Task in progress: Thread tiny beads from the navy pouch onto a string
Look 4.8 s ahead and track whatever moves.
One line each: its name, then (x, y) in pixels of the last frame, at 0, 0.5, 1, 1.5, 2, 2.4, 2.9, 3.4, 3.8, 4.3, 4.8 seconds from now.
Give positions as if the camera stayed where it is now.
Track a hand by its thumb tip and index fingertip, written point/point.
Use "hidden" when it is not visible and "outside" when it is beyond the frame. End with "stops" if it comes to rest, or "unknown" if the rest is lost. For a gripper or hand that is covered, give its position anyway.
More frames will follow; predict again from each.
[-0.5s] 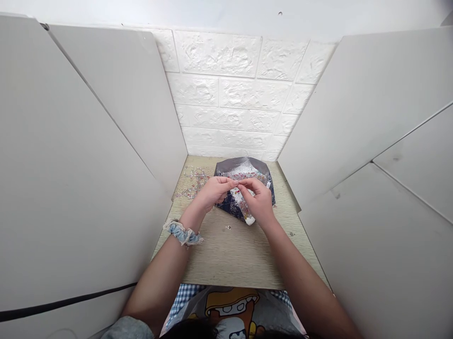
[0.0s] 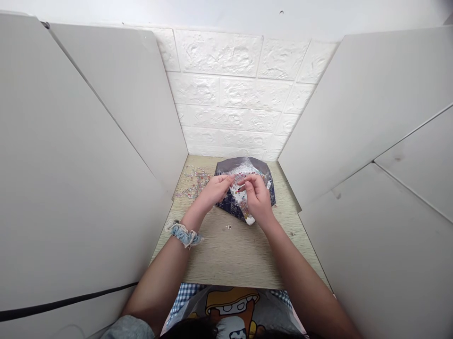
left hand: (237, 175)/(230, 188) (238, 176)/(233, 186) (237, 175)/(231, 186) (238, 175)/(231, 187) (237, 175)/(231, 186) (237, 175)/(232, 187) (239, 176)/(232, 187) (242, 179)/(233, 190) (242, 180)/(234, 190) (240, 176)/(243, 181) (243, 183)/(241, 190)
right hand: (247, 182)/(243, 183) (242, 185)/(241, 183) (240, 186)/(238, 186) (240, 186)/(239, 185) (240, 186)/(239, 185) (240, 186)/(240, 184) (239, 186)/(238, 185) (238, 187)/(237, 186) (240, 186)/(238, 191) (243, 185)/(242, 187) (245, 183)/(243, 184)

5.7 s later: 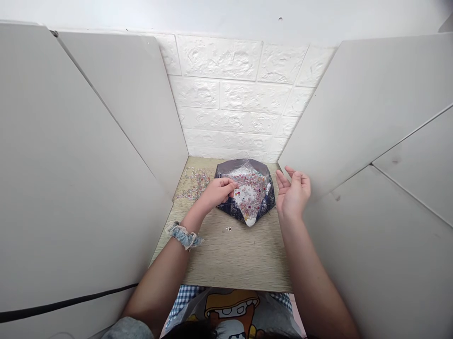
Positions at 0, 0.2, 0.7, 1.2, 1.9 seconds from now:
thin beading string with tiny beads: (256, 181) (258, 179) (257, 172) (255, 166) (252, 185)
left hand: (239, 184)/(237, 191) (239, 183)/(234, 192) (222, 172)/(220, 178) (215, 165)/(217, 169) (256, 190)/(264, 182)
right hand: (298, 171)/(295, 175) (303, 171)/(300, 174) (312, 172)/(307, 172) (308, 172)/(304, 171) (254, 190)/(251, 197)

